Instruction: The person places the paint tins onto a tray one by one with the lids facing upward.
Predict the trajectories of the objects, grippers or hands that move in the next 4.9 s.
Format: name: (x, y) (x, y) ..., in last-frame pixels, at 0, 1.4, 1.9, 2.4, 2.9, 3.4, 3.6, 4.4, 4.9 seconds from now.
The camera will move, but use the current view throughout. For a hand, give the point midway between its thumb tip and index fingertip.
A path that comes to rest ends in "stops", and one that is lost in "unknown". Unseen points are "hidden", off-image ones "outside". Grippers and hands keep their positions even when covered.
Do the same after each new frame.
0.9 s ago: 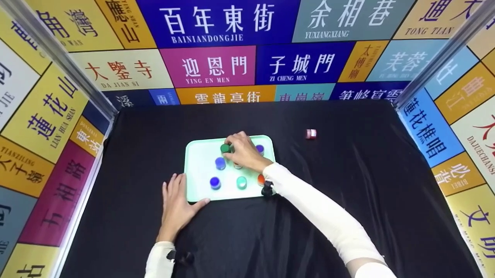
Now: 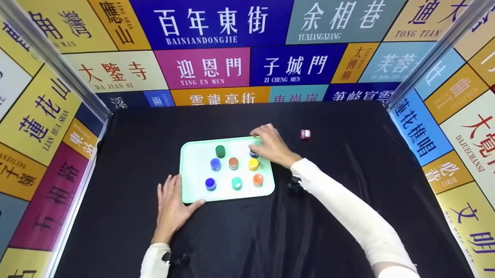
red paint tin: (305, 134) (305, 135) (304, 134) (302, 136) (291, 135) (275, 137) (270, 138) (247, 144) (239, 149)
right hand: (255, 138) (306, 132) (307, 132) (304, 133) (293, 133) (278, 135) (272, 137) (250, 142) (242, 146)

